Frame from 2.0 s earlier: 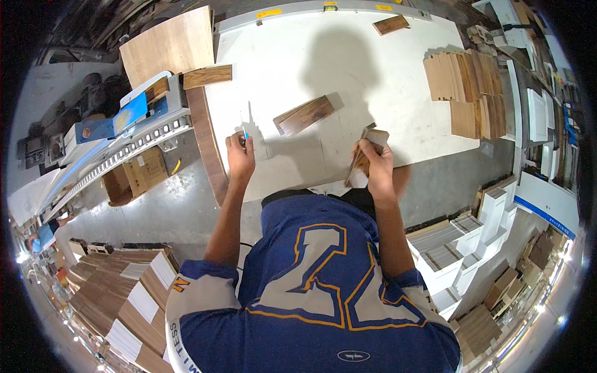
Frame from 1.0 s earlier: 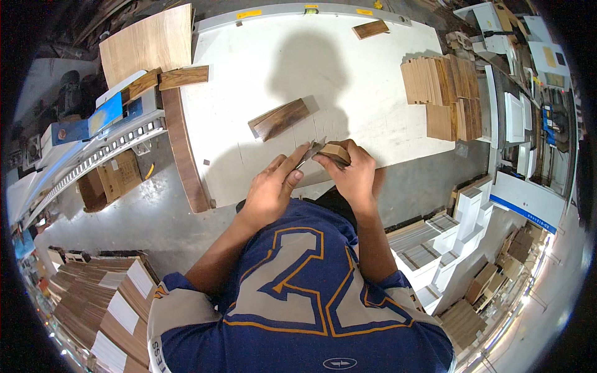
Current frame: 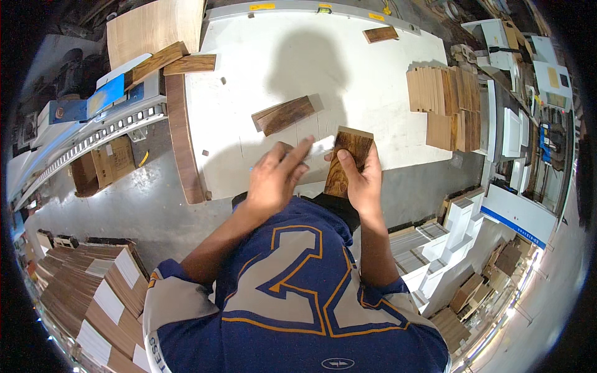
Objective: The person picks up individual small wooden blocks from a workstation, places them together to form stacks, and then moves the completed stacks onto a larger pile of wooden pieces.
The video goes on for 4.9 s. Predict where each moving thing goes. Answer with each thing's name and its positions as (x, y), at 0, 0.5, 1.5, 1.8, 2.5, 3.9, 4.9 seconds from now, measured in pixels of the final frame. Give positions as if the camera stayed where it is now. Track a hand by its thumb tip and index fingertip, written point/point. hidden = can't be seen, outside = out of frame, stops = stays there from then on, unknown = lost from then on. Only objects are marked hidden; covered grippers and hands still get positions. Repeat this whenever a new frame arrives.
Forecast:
blue utility knife: (308, 152) (298, 147) (286, 140) (278, 144) (293, 150) (303, 151) hidden
dark wooden block: (347, 161) (338, 176) (316, 158) (317, 159) (318, 140) stops
dark wooden block: (286, 115) (286, 115) (311, 129) (310, 153) (313, 138) stops
dark wooden block: (279, 113) (279, 113) (279, 113) (288, 116) (312, 136) (327, 155) (336, 175)
left hand: (302, 162)/(305, 133) (304, 142)/(303, 114) (299, 146)/(288, 125) (300, 144)/(287, 122) (306, 159)/(294, 137) (294, 159)/(297, 147) (298, 136)/(298, 113)
right hand: (342, 148)/(344, 138) (326, 165)/(330, 152) (331, 139)/(318, 134) (313, 140)/(310, 137) (315, 130)/(307, 128) (311, 155)/(321, 143) (322, 159)/(320, 150)

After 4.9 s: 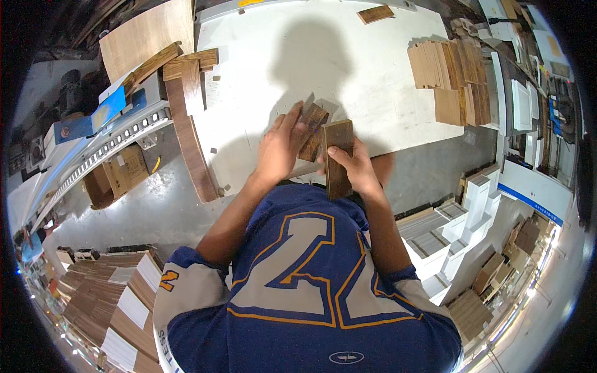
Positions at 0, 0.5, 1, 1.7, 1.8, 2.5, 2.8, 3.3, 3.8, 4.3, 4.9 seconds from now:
blue utility knife: hidden hidden (315, 133) (320, 136) (321, 136) (253, 120) stops
dark wooden block: (312, 133) (312, 133) (312, 133) (312, 133) (312, 133) (312, 133) (314, 130) (322, 132) (328, 127) (311, 130) (311, 129)
dark wooden block: (307, 129) (307, 129) (307, 129) (307, 129) (307, 129) (307, 129) (311, 128) (324, 134) (329, 129) (311, 132) (310, 132)
dark wooden block: (339, 158) (342, 169) (342, 166) (344, 170) (344, 170) (350, 150) (325, 147) (324, 137) (331, 133) (308, 135) (308, 134)
left hand: (302, 124)/(299, 101) (320, 143)/(324, 114) (307, 136)/(312, 110) (315, 143)/(322, 116) (315, 143)/(323, 116) (266, 112)/(257, 97) (300, 130)/(294, 116) (312, 145)/(304, 135) (314, 138)/(315, 115) (294, 144)/(275, 115) (294, 145)/(278, 118)
right hand: (328, 144)/(326, 136) (344, 132)/(323, 146) (346, 133)/(318, 147) (345, 130)/(316, 146) (343, 131)/(316, 147) (351, 127)/(340, 132) (321, 133)/(328, 131) (318, 128)/(328, 123) (327, 133)/(328, 125) (321, 141)/(342, 117) (325, 136)/(337, 111)

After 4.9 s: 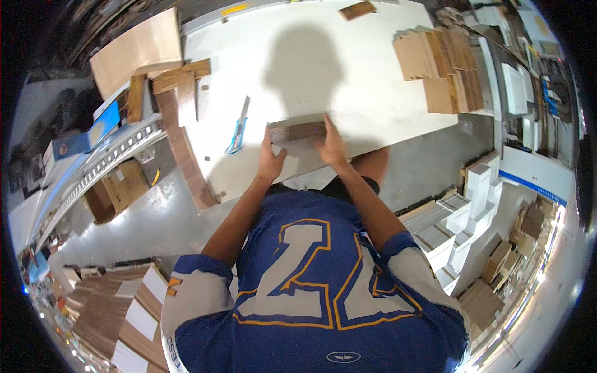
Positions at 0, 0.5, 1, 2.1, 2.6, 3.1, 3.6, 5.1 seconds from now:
dark wooden block: (298, 130) (308, 150) (424, 118) (432, 87) (449, 94) hidden hidden hidden
dark wooden block: (298, 132) (307, 151) (424, 118) (432, 87) (449, 94) hidden hidden hidden
dark wooden block: (298, 136) (299, 151) (418, 116) (430, 87) (449, 94) hidden hidden hidden
brown wood-grain block: hidden hidden hidden hidden hidden (158, 86) (164, 72) (220, 91)
left hand: (285, 148)/(267, 123) (274, 133)/(272, 124) (322, 137)/(323, 129) (356, 146)/(352, 142) (343, 149)/(335, 141) (252, 120)/(232, 108) (189, 73)/(172, 63) (224, 118)/(219, 79)
right hand: (315, 137)/(326, 111) (320, 155)/(322, 149) (426, 135)/(420, 134) (448, 104)/(443, 99) (452, 108)/(445, 101) (362, 118)/(355, 115) (353, 153)/(355, 150) (311, 153)/(338, 121)

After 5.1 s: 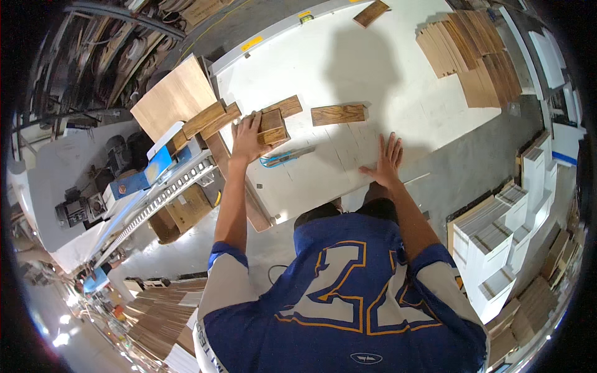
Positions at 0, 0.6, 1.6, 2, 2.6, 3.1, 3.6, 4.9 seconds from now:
blue utility knife: (285, 157) (285, 157) (274, 164) (268, 171) stops
brown wood-grain block: (261, 123) (280, 133) (337, 162) (336, 165) stops
brown wood-grain block: (267, 137) (267, 137) (267, 137) (266, 140) (281, 111) (324, 145) (325, 139) (325, 162)
brown wood-grain block: (281, 108) (281, 108) (281, 108) (281, 108) (287, 113) (331, 148) (329, 142) (324, 159)
bunch of brown wooden blocks: (211, 120) (211, 120) (211, 120) (211, 120) (211, 120) (211, 120) (211, 120) (226, 110)
left hand: (271, 145)/(259, 110) (285, 145)/(271, 126) (271, 171)/(258, 164) (265, 150)/(254, 132) (281, 123)/(272, 100) (325, 158)/(314, 147) (324, 154)/(311, 138) (226, 121)/(219, 94)
right hand: (360, 167)/(382, 133) (359, 167)/(382, 131) (346, 161)/(339, 148) (341, 164)/(339, 158) (336, 162)/(333, 157) (335, 163)/(330, 156) (338, 167)/(336, 153) (338, 170)/(333, 149)

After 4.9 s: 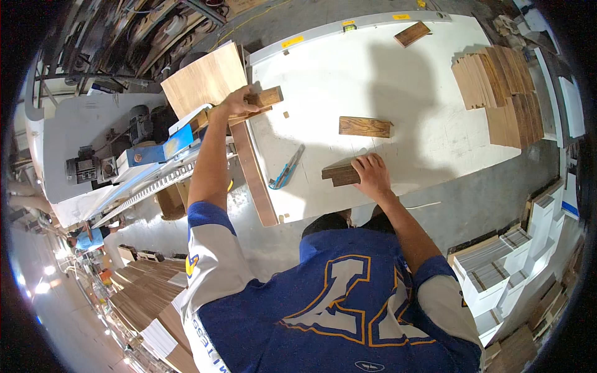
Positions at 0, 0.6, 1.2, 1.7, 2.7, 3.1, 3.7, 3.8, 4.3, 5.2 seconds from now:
brown wood-grain block: (353, 178) (354, 178) (354, 181) (355, 188) (355, 181) (354, 181) (354, 182) (350, 183) (358, 177) (491, 142)
brown wood-grain block: (345, 171) (349, 171) (350, 170) (349, 178) (352, 173) (357, 172) (355, 173) (351, 174) (350, 167) (463, 137)
brown wood-grain block: (345, 167) (349, 167) (350, 166) (349, 173) (350, 168) (356, 167) (354, 168) (351, 169) (349, 163) (461, 137)
bunch of brown wooden blocks: (259, 101) (271, 105) (277, 112) (337, 157) (344, 156) (349, 155) (351, 155) (347, 156) (355, 155) (480, 141)
left hand: (257, 111)/(255, 84) (260, 126)/(256, 97) (272, 126)/(265, 107) (326, 158)/(334, 139) (326, 166)/(312, 146) (334, 161)/(319, 147) (329, 164)/(324, 149) (324, 165)/(320, 151) (305, 186)/(294, 177) (471, 142)/(457, 129)
right hand: (356, 181)/(355, 160) (358, 180)/(357, 160) (358, 181)/(357, 160) (363, 182)/(354, 168) (372, 178)/(376, 138) (364, 180)/(382, 137) (360, 173)/(381, 139) (357, 177)/(377, 138) (352, 184)/(341, 142) (477, 159)/(469, 156)

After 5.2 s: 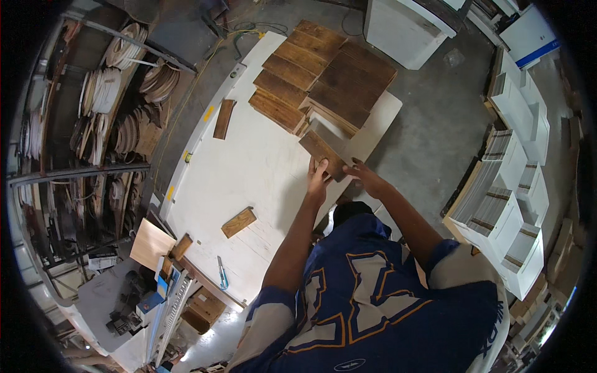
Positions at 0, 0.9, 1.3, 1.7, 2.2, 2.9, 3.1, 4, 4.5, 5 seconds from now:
brown wood-grain block: (324, 155) (329, 129) (328, 128) (325, 126) (327, 127) (325, 127) (325, 127) hidden hidden hidden
brown wood-grain block: (324, 155) (324, 132) (320, 133) (317, 130) (323, 129) hidden hidden hidden hidden hidden
brown wood-grain block: (324, 155) (324, 132) (320, 133) (317, 130) (323, 129) hidden hidden hidden hidden hidden
bunch of brown wooden blocks: (324, 157) (328, 131) (326, 131) (323, 129) (326, 129) (321, 137) stops
brown wood-grain block: hidden hidden hidden hidden hidden (169, 262) (169, 262) (176, 242) (187, 238) (192, 232)
brown wood-grain block: hidden hidden hidden hidden hidden hidden hidden (165, 267) (171, 264) (181, 245)
left hand: (325, 158)/(318, 151) (324, 128)/(323, 135) (314, 129)/(318, 133) (314, 128)/(317, 131) (293, 209)/(301, 206) (270, 240)/(273, 232) (264, 238)/(264, 230) (188, 244)/(173, 232) (174, 262)/(163, 254) (194, 243)/(179, 231)
right hand: (342, 167)/(349, 159) (343, 144)/(340, 143) (335, 141)/(341, 142) (332, 140)/(336, 137) (339, 142)/(347, 138) (325, 175)/(326, 167) (308, 182)/(306, 174) (305, 233)/(294, 207) stops

